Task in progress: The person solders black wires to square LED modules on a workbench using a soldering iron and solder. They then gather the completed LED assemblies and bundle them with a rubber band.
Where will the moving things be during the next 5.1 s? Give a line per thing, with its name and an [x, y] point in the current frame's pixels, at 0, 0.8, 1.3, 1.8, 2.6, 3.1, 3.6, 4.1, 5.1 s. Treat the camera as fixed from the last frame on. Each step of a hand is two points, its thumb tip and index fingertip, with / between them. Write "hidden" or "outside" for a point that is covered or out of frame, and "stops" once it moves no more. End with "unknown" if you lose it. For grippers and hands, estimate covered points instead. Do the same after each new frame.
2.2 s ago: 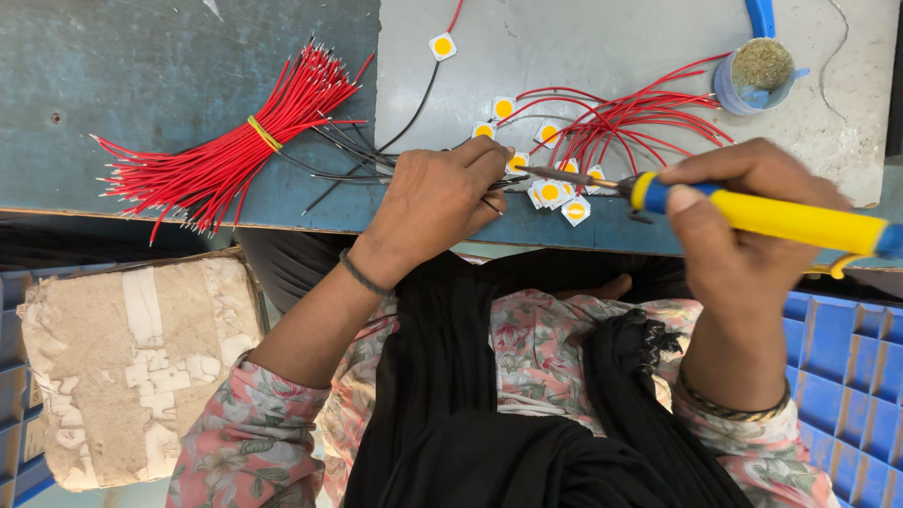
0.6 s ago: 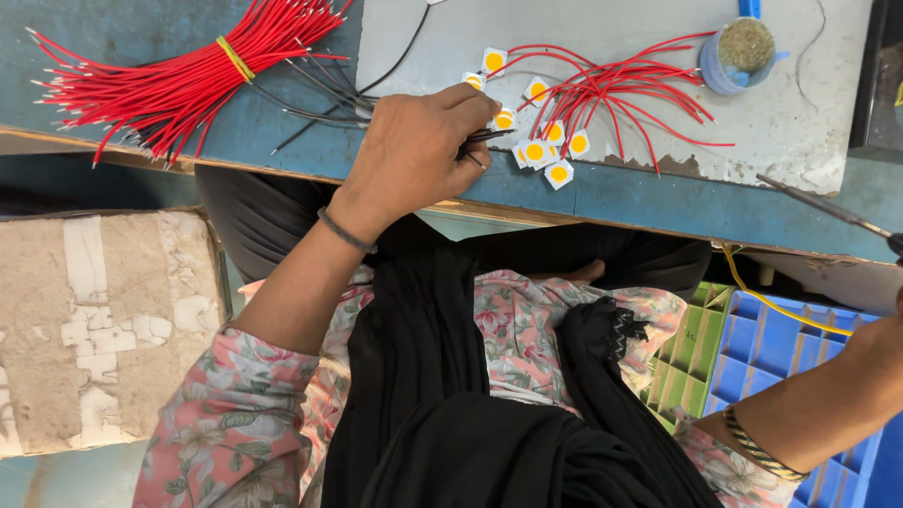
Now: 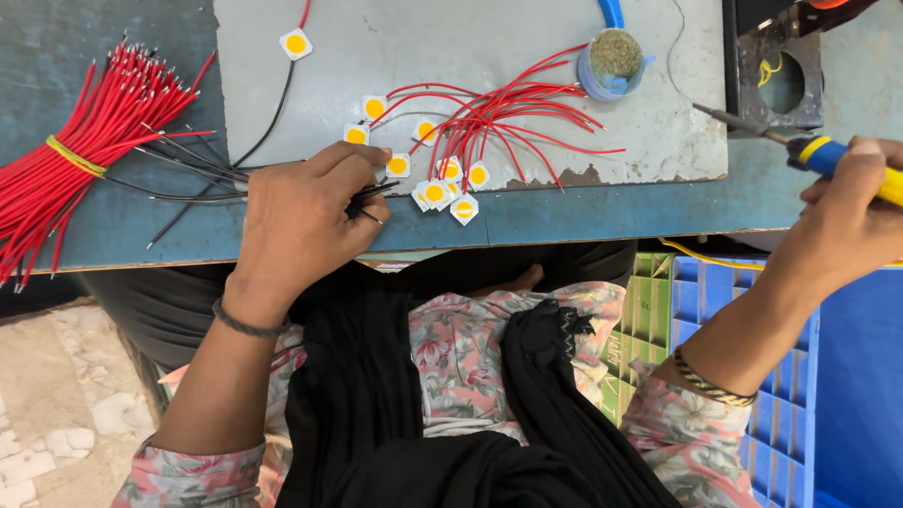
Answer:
yellow and blue soldering iron: [827, 157] [835, 147] [843, 144] [845, 140] [607, 199] [552, 190] [557, 188] [547, 186] [656, 129]
bunch of black wires: [243, 181] [244, 184] [244, 184] [246, 184] [251, 181] [256, 183] [256, 183] [257, 183] [211, 179]
square white and yellow LED module: [398, 165] [398, 165] [398, 165] [398, 165] [398, 165] [398, 165] [398, 165] [398, 165] [364, 126]
left hand: [371, 191]/[368, 182] [374, 195]/[375, 176] [374, 195]/[384, 162] [375, 196]/[385, 161] [381, 186]/[384, 166] [388, 192]/[389, 165] [388, 190]/[391, 160] [388, 190]/[391, 160] [351, 158]/[334, 153]
right hand: [864, 158]/[841, 156] [872, 150]/[846, 136] [872, 145]/[839, 147] [879, 137]/[846, 139] [640, 194]/[645, 184] [569, 172]/[576, 178] [577, 170]/[585, 173] [565, 172]/[572, 165] [676, 165]/[691, 116]

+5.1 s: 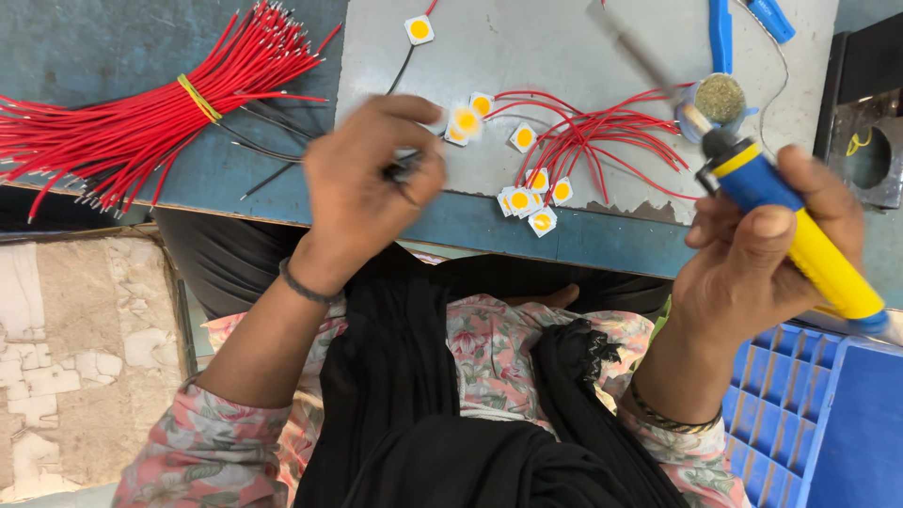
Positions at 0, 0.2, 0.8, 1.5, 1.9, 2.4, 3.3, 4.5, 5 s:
yellow and blue soldering iron: [753, 182] [735, 165] [552, 135] [559, 133] [554, 134] [646, 161] [628, 221] [606, 215] [608, 217]
bunch of black wires: [310, 144] [316, 151] [336, 157] stops
square white and yellow LED module: [466, 121] [463, 98] [464, 82] stops
square white and yellow LED module: [523, 137] [523, 137] [502, 145] [489, 169] stops
left hand: [442, 150]/[431, 143] [438, 130]/[427, 106] [456, 163]/[453, 150] [458, 197]/[472, 164] [465, 200]/[470, 172] [468, 200]/[468, 168] [469, 200]/[472, 166] [455, 189]/[462, 170] [454, 192]/[465, 166]
right hand: [772, 222]/[790, 176] [724, 209]/[774, 152] [525, 182]/[525, 150] [535, 188]/[534, 145] [530, 186]/[530, 145] [640, 205]/[671, 150] [654, 207]/[650, 209] [628, 199]/[620, 204] [629, 202]/[622, 206]

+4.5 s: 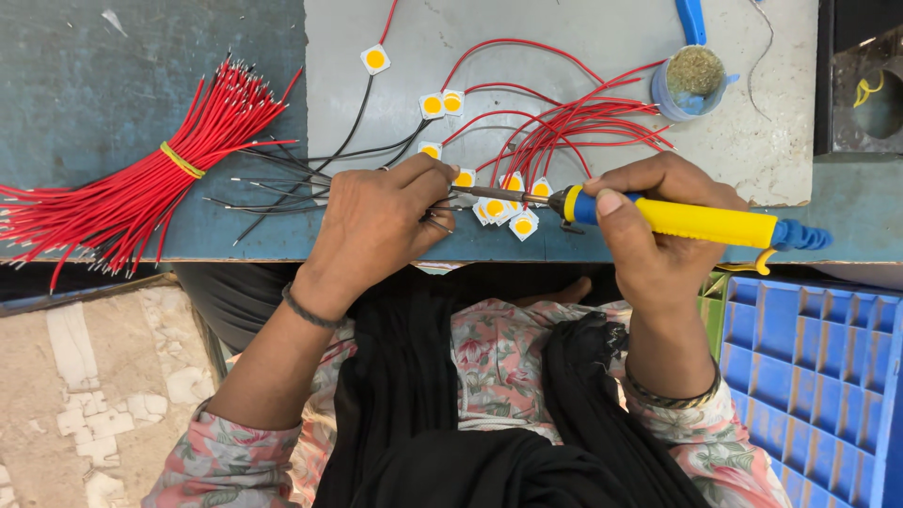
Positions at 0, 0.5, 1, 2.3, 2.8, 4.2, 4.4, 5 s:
yellow and blue soldering iron: [590, 209] [592, 211] [631, 207] [524, 121] [517, 118] [638, 162] [672, 193] [594, 231]
bunch of black wires: [323, 196] [323, 196] [322, 196] [321, 206] [333, 212] [335, 222] stops
square white and yellow LED module: hidden hidden hidden [481, 178] [465, 177] [464, 197] stops
left hand: [441, 202]/[444, 183] [441, 205]/[447, 179] [442, 206]/[445, 182] [437, 193]/[432, 174] [441, 222]/[450, 194] [449, 241]/[441, 214] stops
right hand: [609, 189]/[603, 195] [610, 192]/[606, 198] [659, 186]/[649, 193] [498, 191]/[501, 140] [475, 190]/[488, 135] [631, 204]/[655, 145] [707, 211]/[701, 177] [608, 225]/[609, 217]

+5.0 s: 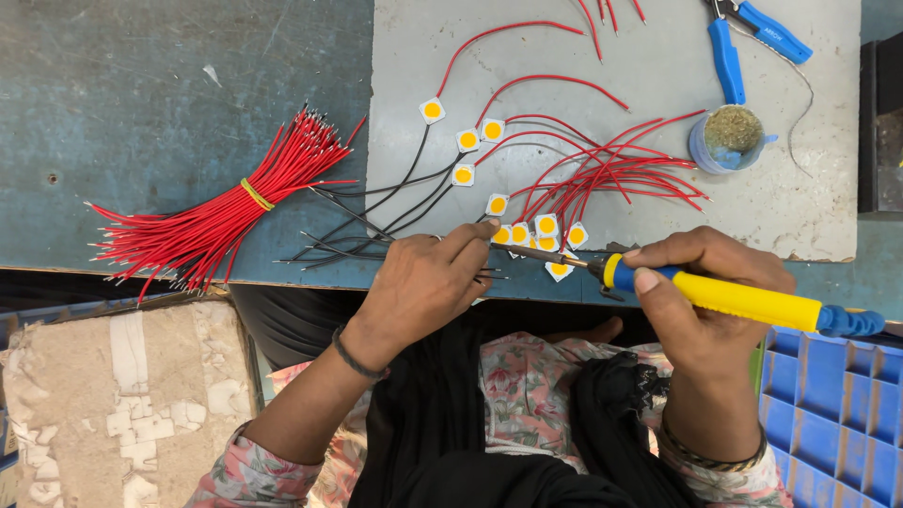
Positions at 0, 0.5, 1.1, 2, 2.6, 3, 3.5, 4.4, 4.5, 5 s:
yellow and blue soldering iron: [631, 277] [616, 287] [660, 278] [615, 272] [628, 270] [616, 274] [622, 278] [638, 261] [649, 236] [625, 154]
bunch of black wires: [378, 251] [378, 251] [376, 250] [369, 245] [371, 243] [372, 244] [373, 243] [373, 242] [371, 243] [358, 236]
square white and yellow LED module: [501, 234] [501, 234] [494, 232] [491, 231] [491, 231] [491, 231] [491, 231] [491, 231] [488, 221] [490, 174]
left hand: [485, 282]/[480, 250] [487, 280]/[477, 255] [481, 274]/[469, 261] [478, 269]/[467, 254] [483, 269]/[468, 254] [484, 270]/[469, 255] [486, 267]/[471, 252] [486, 265]/[473, 250] [481, 255]/[469, 241] [457, 212]/[458, 199]
right hand: [644, 271]/[646, 264] [620, 276]/[627, 267] [674, 275]/[679, 263] [627, 266]/[629, 259] [640, 268]/[641, 254] [622, 270]/[623, 259] [625, 273]/[629, 258] [654, 255]/[658, 239] [662, 248]/[670, 223] [588, 204]/[608, 166]

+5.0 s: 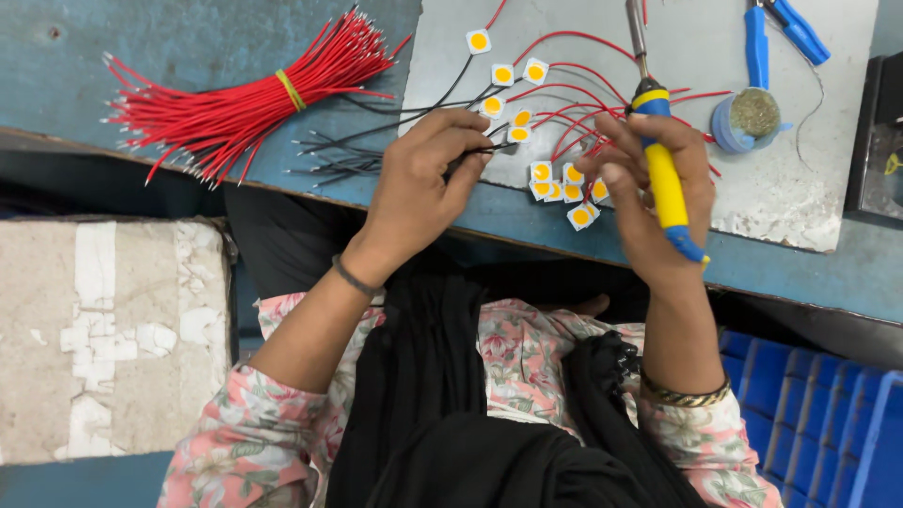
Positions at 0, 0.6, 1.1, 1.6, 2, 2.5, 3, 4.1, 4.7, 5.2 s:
yellow and blue soldering iron: [655, 120] [592, 114] [593, 132] [577, 150] [566, 168] [617, 174] [721, 248] [643, 231] [647, 228] [658, 218]
square white and yellow LED module: [522, 120] [520, 101] stops
square white and yellow LED module: [540, 172] [529, 160] [543, 187] [517, 170] [513, 176] stops
left hand: [482, 155]/[485, 142] [500, 176]/[500, 165] [482, 134]/[481, 124] [493, 183]/[490, 177] [489, 201]/[479, 200] [487, 203]/[487, 190] [488, 208]/[486, 192] stops
right hand: [609, 167]/[636, 130] [537, 195]/[566, 131] [528, 207]/[567, 142] [521, 207]/[548, 157] [514, 213]/[537, 175] [576, 212]/[604, 177] [765, 253]/[774, 238] [658, 227]/[663, 221] [662, 222]/[667, 217] [683, 209]/[682, 204]

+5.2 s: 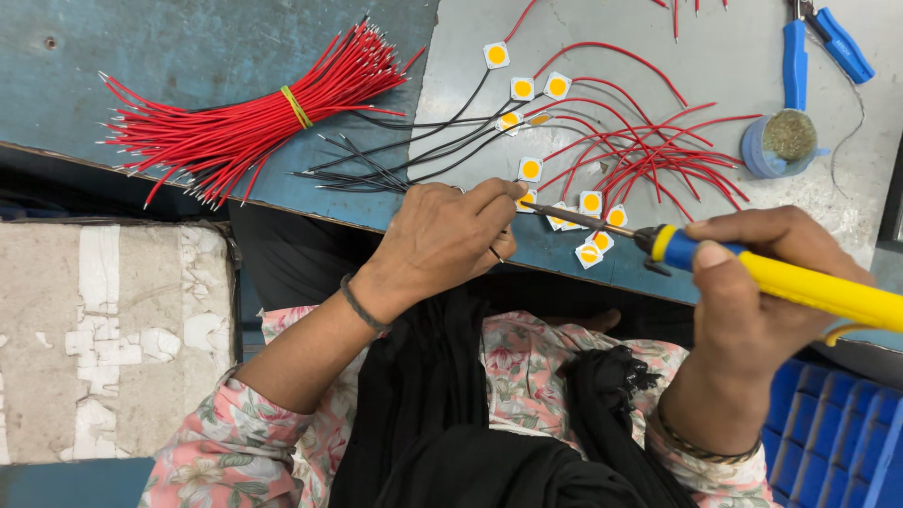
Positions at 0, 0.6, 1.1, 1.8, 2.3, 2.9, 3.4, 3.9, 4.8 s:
yellow and blue soldering iron: [681, 250] [750, 198] [590, 164] [579, 156] [572, 157] [611, 163] [611, 149] [601, 149] [677, 186]
bunch of black wires: [399, 185] [384, 183] [380, 185] [394, 196] [388, 197] [400, 195] [401, 191] [400, 195] [413, 203]
square white and yellow LED module: [526, 200] [533, 163] stops
square white and yellow LED module: hidden [560, 211] [560, 211] [542, 194] [538, 193] [549, 193] [553, 189] [554, 196] [543, 206]
left hand: [501, 227]/[498, 214] [501, 199]/[491, 177] [481, 181]/[493, 154] [488, 223]/[492, 208] [491, 227]/[482, 224] [503, 234]/[493, 224] [506, 227]/[493, 221] [503, 224]/[498, 214] [524, 233]/[524, 209]
right hand: [709, 243]/[707, 235] [756, 241]/[767, 196] [544, 216]/[562, 176] [530, 215]/[556, 168] [536, 215]/[546, 166] [550, 212]/[587, 163] [547, 211]/[580, 156] [572, 212]/[575, 155] [637, 215]/[666, 187]

